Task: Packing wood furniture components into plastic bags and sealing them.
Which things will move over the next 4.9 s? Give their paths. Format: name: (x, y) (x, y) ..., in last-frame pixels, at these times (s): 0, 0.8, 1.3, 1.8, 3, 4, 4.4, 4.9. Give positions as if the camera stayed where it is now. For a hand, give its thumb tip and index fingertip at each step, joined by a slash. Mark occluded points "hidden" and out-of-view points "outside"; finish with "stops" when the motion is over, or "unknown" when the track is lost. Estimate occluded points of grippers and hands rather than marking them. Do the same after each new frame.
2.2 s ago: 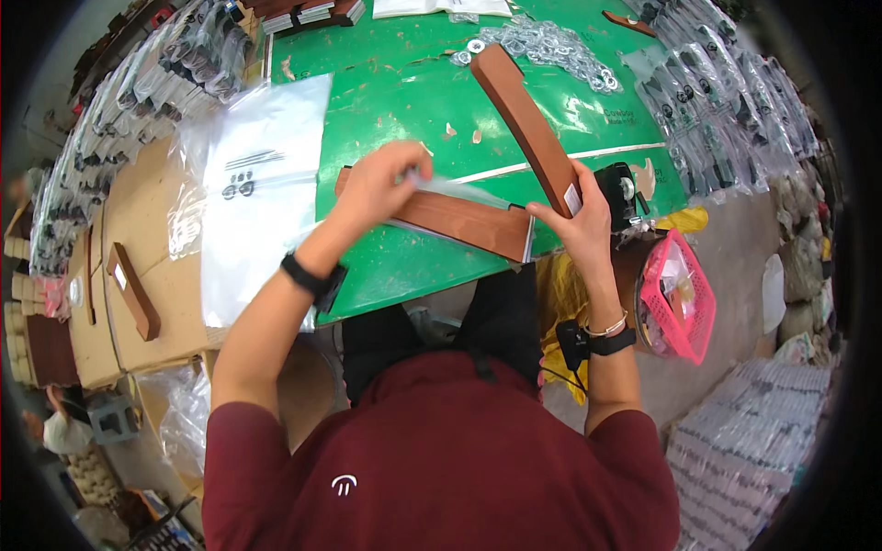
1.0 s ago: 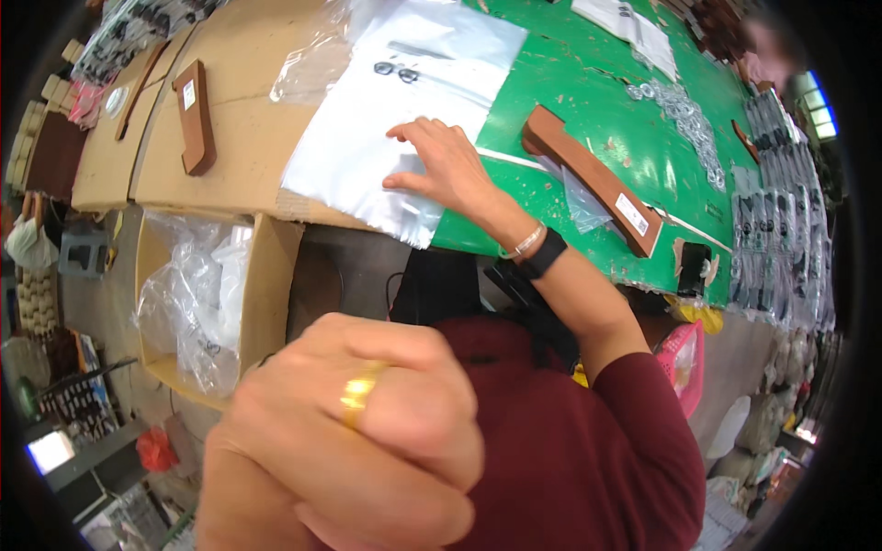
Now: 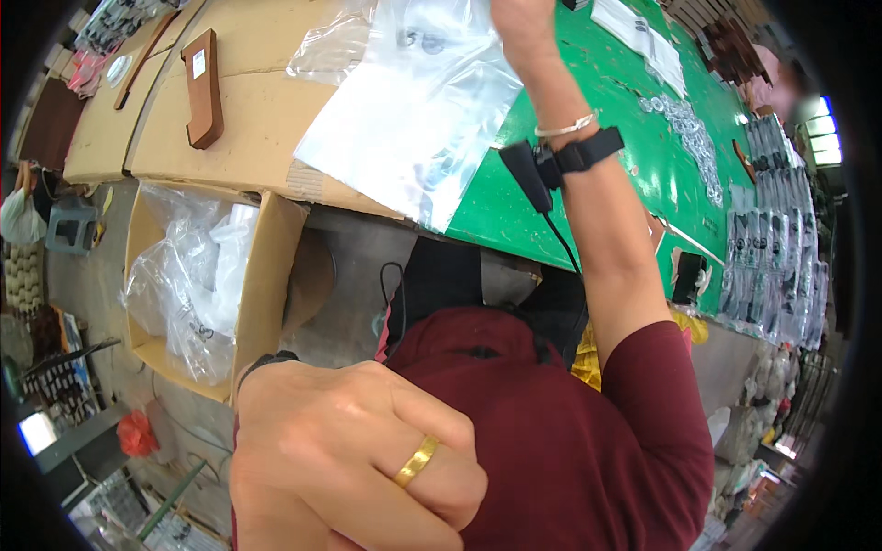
brown wooden leg with white label: (604, 178) (604, 178) (604, 178) (604, 178) (575, 301) (591, 181) (577, 185) (569, 191)
brown wooden leg in plastic sleeve: (590, 199) (590, 199) (590, 199) (590, 199) (571, 271) hidden hidden hidden
clear printed plastic bag: (434, 69) outside (526, 50) (504, 117) (530, 128) (608, 188) (582, 192) (584, 201)
left hand: outside (433, 149)/(437, 92) (442, 77)/(466, 34) (459, 91)/(451, 95) (534, 164)/(539, 139) (557, 320)/(586, 280) (621, 118)/(588, 77) (580, 110)/(573, 100)

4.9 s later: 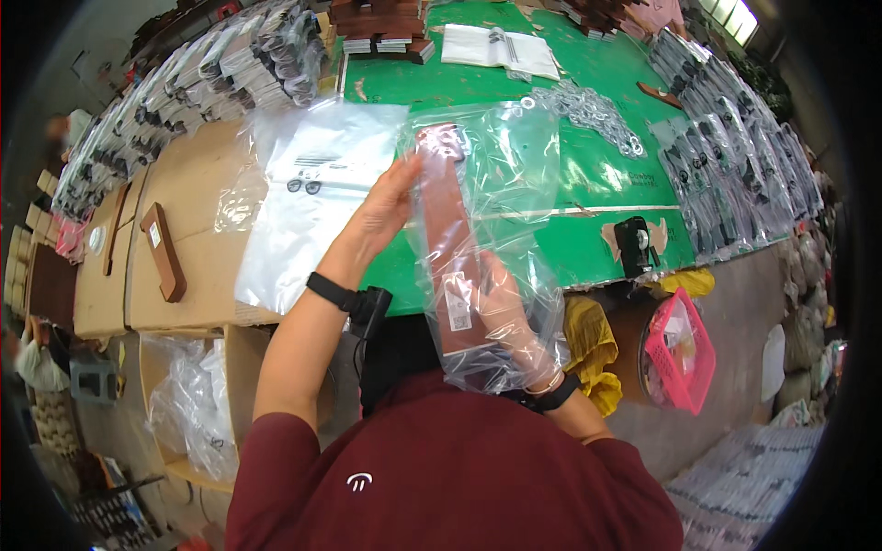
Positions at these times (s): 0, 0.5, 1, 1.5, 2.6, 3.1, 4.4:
brown wooden leg with white label: (448, 237) (401, 203) (384, 233) (366, 254) (419, 223) (424, 205) (418, 205)
clear printed plastic bag: (485, 234) (434, 200) (419, 211) (417, 229) (430, 184) (442, 232) (461, 237)
left hand: (419, 165)/(428, 154) (385, 160)/(387, 154) (367, 196)/(362, 184) (336, 226)/(341, 210) (339, 226)/(329, 206) (308, 243)/(331, 226) (505, 245)/(526, 208)
right hand: (449, 283)/(475, 251) (519, 277)/(518, 240) (574, 231)/(590, 183) (537, 145)/(534, 123) (492, 140)/(492, 143) (494, 260)/(487, 246) (585, 142)/(586, 125)

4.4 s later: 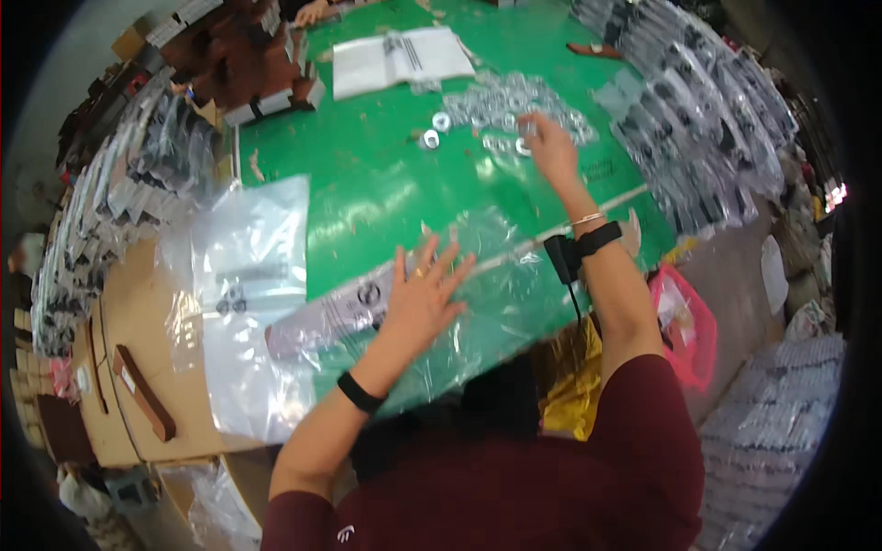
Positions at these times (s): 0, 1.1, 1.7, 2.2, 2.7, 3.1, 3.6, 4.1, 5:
brown wooden leg with white label: (345, 311) (361, 315) (361, 315) (361, 315) (338, 324) (342, 322) (340, 323) (335, 330) (313, 348)
clear printed plastic bag: (407, 314) (413, 323) (409, 301) (402, 304) (389, 306) (390, 309) (391, 308) (401, 311) (359, 331)
left hand: (457, 305)/(470, 260) (522, 276)/(533, 261) (436, 334)/(456, 309) (439, 335)/(460, 305) (468, 279)/(463, 267) (471, 281)/(459, 271) (468, 288)/(457, 269) (466, 272)/(467, 228) (389, 243)/(383, 201)
right hand: (524, 144)/(521, 124) (485, 291)/(457, 279) (530, 294)/(535, 260) (449, 290)/(448, 245) (455, 283)/(454, 239) (468, 280)/(467, 234) (487, 221)/(504, 196) (496, 225)/(499, 223) (407, 292)/(402, 274)

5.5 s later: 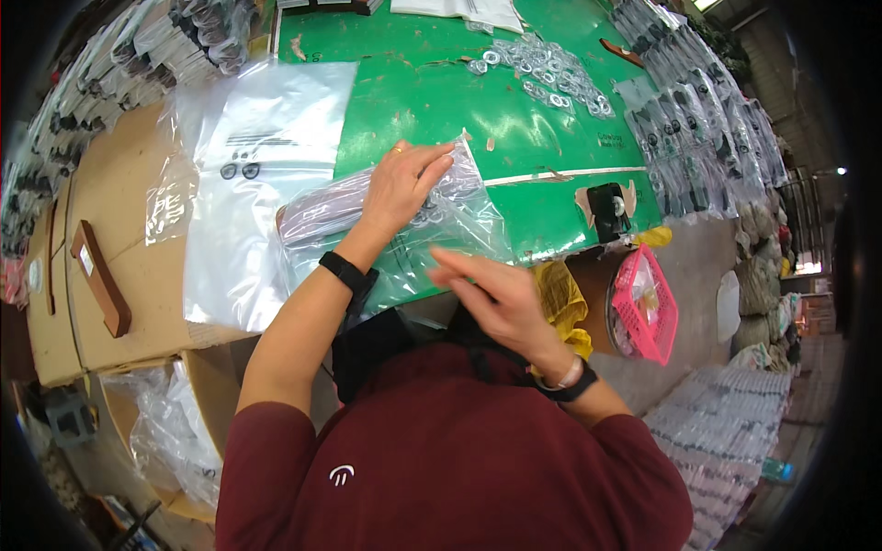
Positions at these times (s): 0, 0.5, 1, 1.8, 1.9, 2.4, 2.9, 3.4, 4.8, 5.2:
brown wooden leg with white label: (356, 200) (362, 194) (362, 192) (362, 195) (364, 193) (368, 197) (379, 197) (372, 189) (372, 201) (375, 199)
clear printed plastic bag: (386, 223) (392, 221) (395, 218) (393, 224) (394, 224) (390, 207) (384, 202) (373, 203) (374, 201) (378, 196)
left hand: (450, 163)/(452, 151) (450, 186)/(458, 144) (448, 185)/(456, 142) (432, 196)/(459, 148) (433, 198)/(461, 149) (436, 195)/(459, 139) (381, 231)/(398, 168) (298, 267)/(320, 228) (430, 194)/(436, 139) (417, 150)/(411, 152)
right hand: (463, 276)/(453, 240) (449, 277)/(439, 252) (476, 247)/(504, 213) (502, 233)/(493, 199) (494, 228)/(482, 197) (468, 185)/(458, 167) (466, 174)/(449, 150) (461, 161)/(448, 143) (454, 174)/(451, 153) (448, 175)/(457, 152)

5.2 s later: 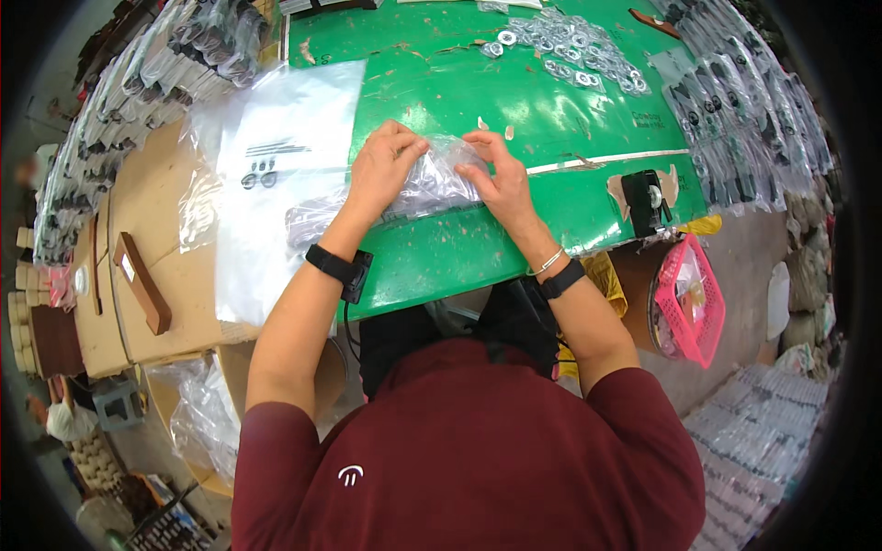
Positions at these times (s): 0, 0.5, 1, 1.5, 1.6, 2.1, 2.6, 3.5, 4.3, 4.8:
brown wooden leg with white label: (386, 200) (389, 202) (388, 199) (399, 195) (404, 200) (411, 214) (405, 218) (484, 213) (484, 218) (484, 221)
clear printed plastic bag: (390, 196) (395, 195) (393, 194) (402, 192) (408, 197) (411, 214) (405, 218) (484, 213) (484, 218) (484, 221)
strip of clear tape: hidden hidden hidden hidden hidden hidden hidden hidden (652, 235) (629, 238)
left hand: (426, 146)/(423, 148) (432, 144)/(419, 159) (427, 142)/(413, 161) (448, 157)/(443, 158) (455, 165)/(452, 157) (457, 181)/(474, 153) (455, 187)/(486, 173) (540, 213)/(554, 186) unknown
right hand: (461, 170)/(469, 144) (455, 143)/(467, 143) (451, 133)/(463, 142) (479, 145)/(485, 146) (488, 154)/(491, 153) (503, 166)/(492, 156) (508, 161)/(500, 152) (632, 213)/(659, 200) (649, 244)/(649, 238) (625, 240)/(621, 241)

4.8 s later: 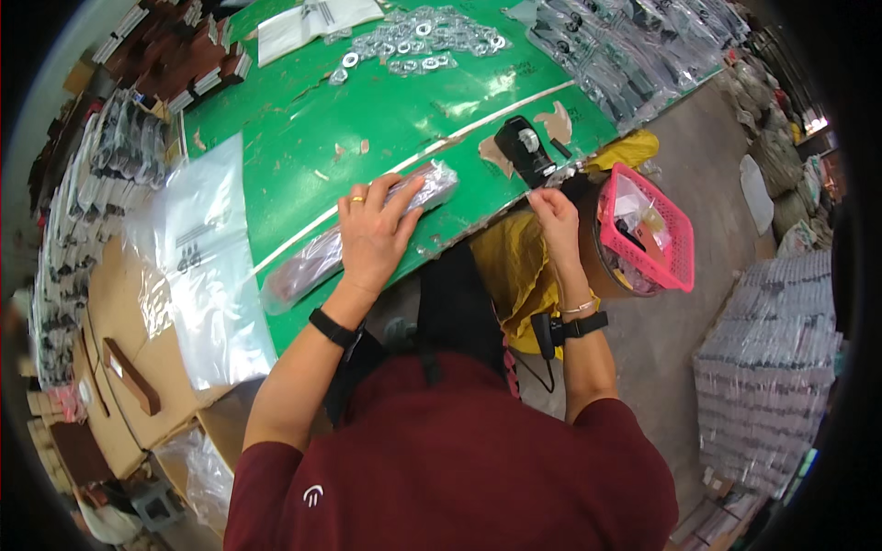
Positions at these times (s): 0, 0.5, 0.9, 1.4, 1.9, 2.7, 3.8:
brown wooden leg with white label: (356, 237) (361, 253) (365, 252) (353, 240) (348, 246) stops
clear printed plastic bag: (356, 237) (362, 262) (366, 261) (353, 240) (349, 245) stops
strip of clear tape: (532, 191) (442, 195) (453, 194) (481, 209) (429, 181) (439, 183) (434, 198)
left hand: (413, 213)/(418, 181) (432, 234)/(446, 216) (439, 237)/(450, 222) (416, 206)/(417, 183) (418, 208)/(416, 186) (422, 209)/(419, 180) (422, 209)/(411, 185)
right hand: (528, 195)/(526, 198) (445, 193)/(453, 190) (454, 196)/(465, 182) (475, 210)/(481, 187) (426, 186)/(442, 182) (438, 183)/(444, 190) (438, 184)/(442, 192)

